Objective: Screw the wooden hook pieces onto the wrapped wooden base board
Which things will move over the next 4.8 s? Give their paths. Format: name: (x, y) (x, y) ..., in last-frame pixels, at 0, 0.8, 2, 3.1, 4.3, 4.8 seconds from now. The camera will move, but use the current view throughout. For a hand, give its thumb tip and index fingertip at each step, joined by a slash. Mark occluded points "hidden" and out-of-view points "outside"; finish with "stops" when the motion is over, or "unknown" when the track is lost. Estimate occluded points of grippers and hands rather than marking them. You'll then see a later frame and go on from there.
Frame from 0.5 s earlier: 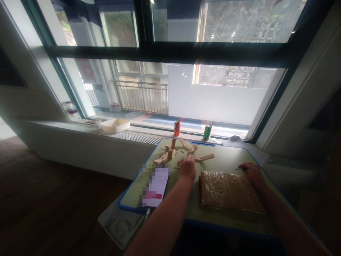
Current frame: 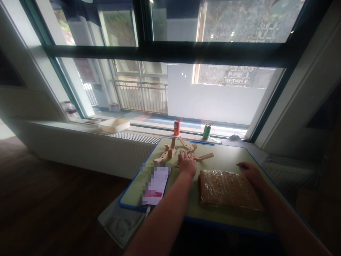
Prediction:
black-handled screwdriver: (241, 165) (241, 169) (248, 163) (247, 160) (249, 161) (250, 161)
curved wooden hook piece: (200, 158) (201, 161) (206, 162) (212, 165) (209, 171) (207, 170)
plastic-wrapped wooden base board: (228, 190) (228, 190) (226, 176) stops
left hand: (195, 161)/(192, 153) (195, 157)/(198, 150) (201, 149)/(200, 144) (210, 156)/(210, 156) (209, 155)/(208, 157) (209, 155)/(208, 158)
right hand: (240, 167)/(238, 165) (239, 178)/(237, 176) (238, 165)/(242, 166) (234, 160)/(239, 165) (241, 159)/(235, 161) (243, 159)/(238, 162)

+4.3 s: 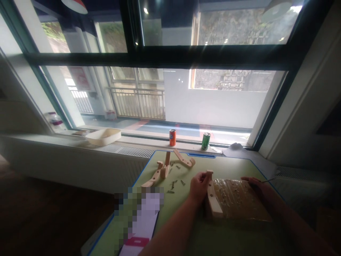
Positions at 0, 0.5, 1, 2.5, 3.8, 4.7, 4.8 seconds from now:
black-handled screwdriver: (261, 183) (261, 181) (265, 180) (258, 179) (263, 177) stops
plastic-wrapped wooden base board: (237, 200) (236, 199) (245, 205) stops
small metal screw: (183, 183) (183, 183) (183, 183) (183, 183) hidden (211, 181) (211, 180)
left hand: (211, 175)/(210, 177) (212, 176)/(209, 178) (209, 178)/(208, 180) (211, 177)/(209, 177) (192, 181)/(192, 186) (210, 176)/(210, 175) (213, 178)/(211, 176)

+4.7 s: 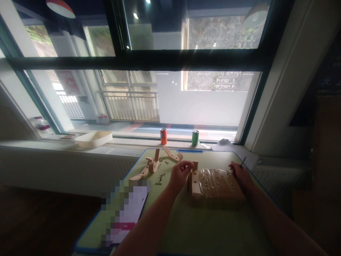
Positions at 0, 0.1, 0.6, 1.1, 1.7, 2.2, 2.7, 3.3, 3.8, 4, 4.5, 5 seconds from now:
black-handled screwdriver: (242, 164) (242, 163) (242, 163) (242, 164) (242, 164) (242, 163) (242, 164) (228, 156) (204, 161) (203, 158) (199, 153) (201, 154)
left hand: (192, 165)/(192, 165) (194, 167)/(194, 167) (196, 169)/(196, 169) (192, 167)/(193, 168) (191, 166)/(192, 167) (195, 168)/(195, 170) (196, 170)/(195, 171) (196, 170)/(195, 172) (194, 169)/(196, 173) (196, 170)/(197, 173) (196, 171)/(199, 171) (199, 172)/(200, 173)
right hand: (232, 162)/(229, 166) (232, 162)/(229, 167) (231, 163)/(229, 167) (231, 164)/(230, 168) (231, 164)/(230, 168) (231, 164)/(229, 167) (231, 164)/(229, 167) (223, 156)/(221, 147) (208, 165)/(192, 157) (207, 165)/(195, 163) (203, 160)/(196, 157) (206, 157)/(199, 149)

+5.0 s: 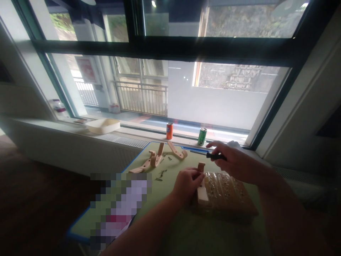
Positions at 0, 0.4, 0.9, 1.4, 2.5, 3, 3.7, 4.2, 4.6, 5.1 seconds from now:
black-handled screwdriver: (210, 156) (199, 164) (202, 163) (212, 167) (202, 165) (201, 167) (198, 169) (197, 172) (200, 169) (208, 171)
curved wooden hook piece: (202, 186) (201, 189) (200, 189) (207, 190) stops
left hand: (204, 175)/(205, 176) (201, 175)/(203, 177) (204, 179)/(205, 179) (197, 177)/(206, 171) (202, 171)/(203, 170) (200, 173)/(201, 173) stops
right hand: (216, 161)/(207, 150) (200, 171)/(204, 172) (206, 169)/(208, 171) (219, 174)/(219, 174) (204, 170)/(207, 170) (202, 172)/(206, 172) (201, 174)/(203, 173) (202, 176)/(202, 175) (204, 173)/(206, 173) (215, 184)/(213, 180)

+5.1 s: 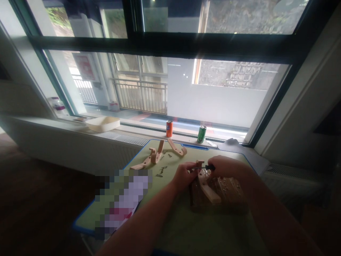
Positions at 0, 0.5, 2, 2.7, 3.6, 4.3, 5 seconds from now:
black-handled screwdriver: (207, 167) (206, 168) (194, 164) (194, 166) (194, 168) (194, 165) (217, 160)
left hand: (201, 170)/(203, 167) (200, 170)/(202, 167) (201, 171)/(201, 170) (201, 172)/(204, 168) (200, 172)/(204, 165) (201, 175)/(201, 174) (202, 174)/(203, 173)
right hand: (213, 179)/(212, 175) (214, 179)/(209, 175) (200, 169)/(201, 167) (200, 171)/(201, 170) (198, 172)/(192, 168) (198, 170)/(201, 169) (213, 162)/(214, 164)

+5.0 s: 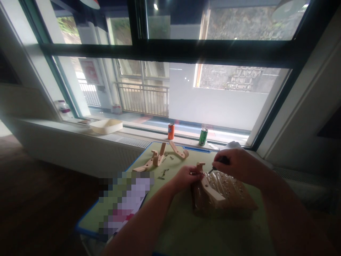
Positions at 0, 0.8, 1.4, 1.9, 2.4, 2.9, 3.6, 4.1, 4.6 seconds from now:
black-handled screwdriver: (220, 163) (211, 162) (209, 161) (209, 159) (210, 158) (210, 159) (208, 156) (210, 159) (208, 155)
right hand: (215, 164)/(216, 167) (206, 161)/(210, 165) (206, 155)/(209, 163) (206, 154)/(210, 161) (208, 153)/(212, 161) (210, 151)/(213, 159) (209, 151)/(203, 146) (211, 150)/(209, 149) (212, 148)/(206, 142)

